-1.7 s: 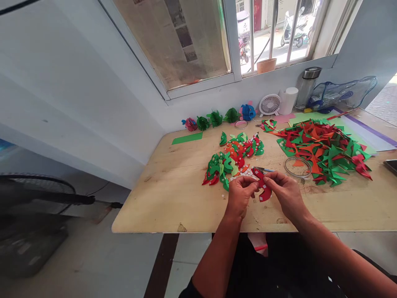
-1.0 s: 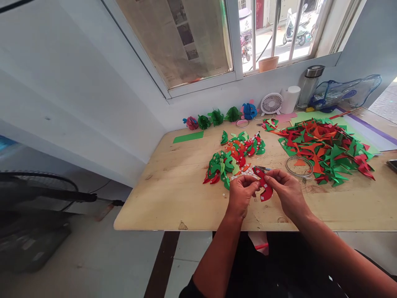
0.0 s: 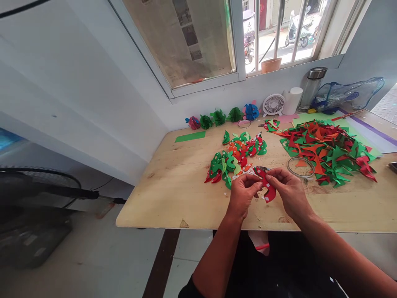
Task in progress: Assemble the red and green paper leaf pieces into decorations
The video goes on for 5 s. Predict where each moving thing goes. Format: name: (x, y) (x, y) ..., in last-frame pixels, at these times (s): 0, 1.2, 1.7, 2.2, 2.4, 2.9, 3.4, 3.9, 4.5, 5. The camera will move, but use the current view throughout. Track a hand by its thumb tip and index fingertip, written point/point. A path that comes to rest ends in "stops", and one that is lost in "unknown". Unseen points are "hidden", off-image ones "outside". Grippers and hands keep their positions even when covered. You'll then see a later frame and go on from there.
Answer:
red and green paper leaf piece: (268, 188) (271, 194) (269, 192) (270, 192) (269, 187) (260, 181) (261, 177) (263, 178) (261, 179) (258, 179)
left hand: (265, 182)/(261, 182) (263, 183)/(260, 177) (262, 176)/(260, 173) (257, 174)/(259, 168) (260, 178)/(260, 176) (259, 179)/(258, 181) (260, 179)/(258, 180) (262, 180)/(261, 180) (261, 180)/(259, 180) (257, 179)/(255, 179)
right hand: (266, 176)/(267, 175) (264, 181)/(265, 180) (265, 180)/(266, 177) (266, 181)/(267, 177) (268, 178)/(269, 174) (267, 179)/(264, 176) (264, 186)/(262, 176) (265, 186)/(261, 177) (263, 187)/(259, 177) (268, 185)/(268, 185)

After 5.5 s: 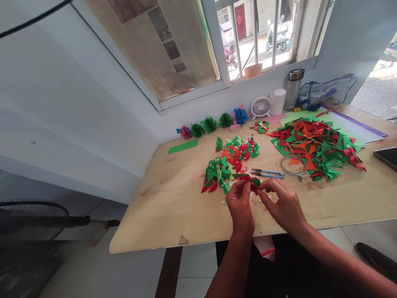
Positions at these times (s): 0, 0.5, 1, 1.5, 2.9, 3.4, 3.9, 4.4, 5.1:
red and green paper leaf piece: (251, 182) (253, 183) (255, 183) (260, 172) (256, 177) (254, 179) stops
left hand: (250, 183)/(248, 182) (252, 183)/(249, 182) (256, 180)/(252, 180) (270, 195)/(264, 183) (257, 185)/(254, 181) (257, 183)/(256, 182) (256, 184)/(259, 185) stops
right hand: (259, 190)/(260, 192) (262, 185)/(262, 182) (259, 183)/(258, 183) (265, 178)/(264, 178) (262, 184)/(260, 186) (262, 188)/(262, 193) (260, 187)/(262, 192) stops

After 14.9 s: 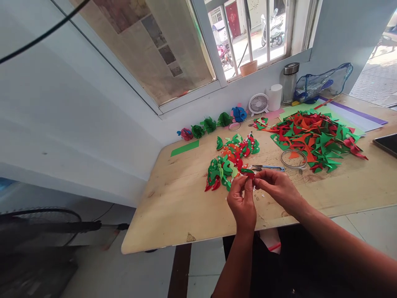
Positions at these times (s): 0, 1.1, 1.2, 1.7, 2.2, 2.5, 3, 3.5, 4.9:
red and green paper leaf piece: (249, 174) (246, 173) (246, 173) (248, 177) (247, 174) (251, 182) (265, 195) (266, 201) (269, 199)
left hand: (251, 182)/(252, 179) (249, 180)/(249, 178) (248, 179)/(249, 178) (247, 178)/(248, 178) (249, 178)/(250, 179) (247, 180)/(247, 181) (258, 187)/(262, 189) (253, 182)/(254, 183) (256, 185)/(260, 183)
right hand: (253, 181)/(254, 185) (250, 180)/(252, 184) (250, 180)/(252, 184) (256, 180)/(258, 187) (251, 179)/(255, 186) (265, 180)/(266, 183) (255, 181)/(256, 186) (254, 185)/(253, 191) (260, 185)/(257, 190)

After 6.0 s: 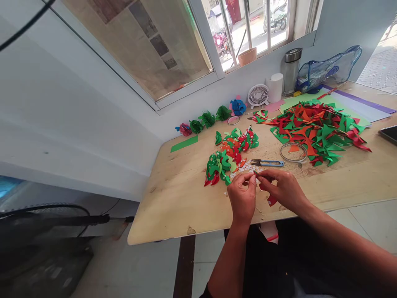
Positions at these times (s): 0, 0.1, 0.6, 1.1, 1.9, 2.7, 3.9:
red and green paper leaf piece: (269, 194) (268, 194) (267, 195) (272, 202) (290, 204) (274, 198) (254, 166)
left hand: (254, 177)/(257, 176) (253, 177)/(256, 176) (253, 181)/(255, 182) (256, 187)/(258, 189) (241, 184)/(245, 179) (268, 195)/(268, 195) (253, 180)/(252, 177)
right hand: (259, 178)/(256, 182) (259, 178)/(256, 182) (259, 180)/(256, 181) (262, 187)/(258, 189) (280, 185)/(274, 184) (265, 183)/(261, 183) (255, 178)/(256, 181)

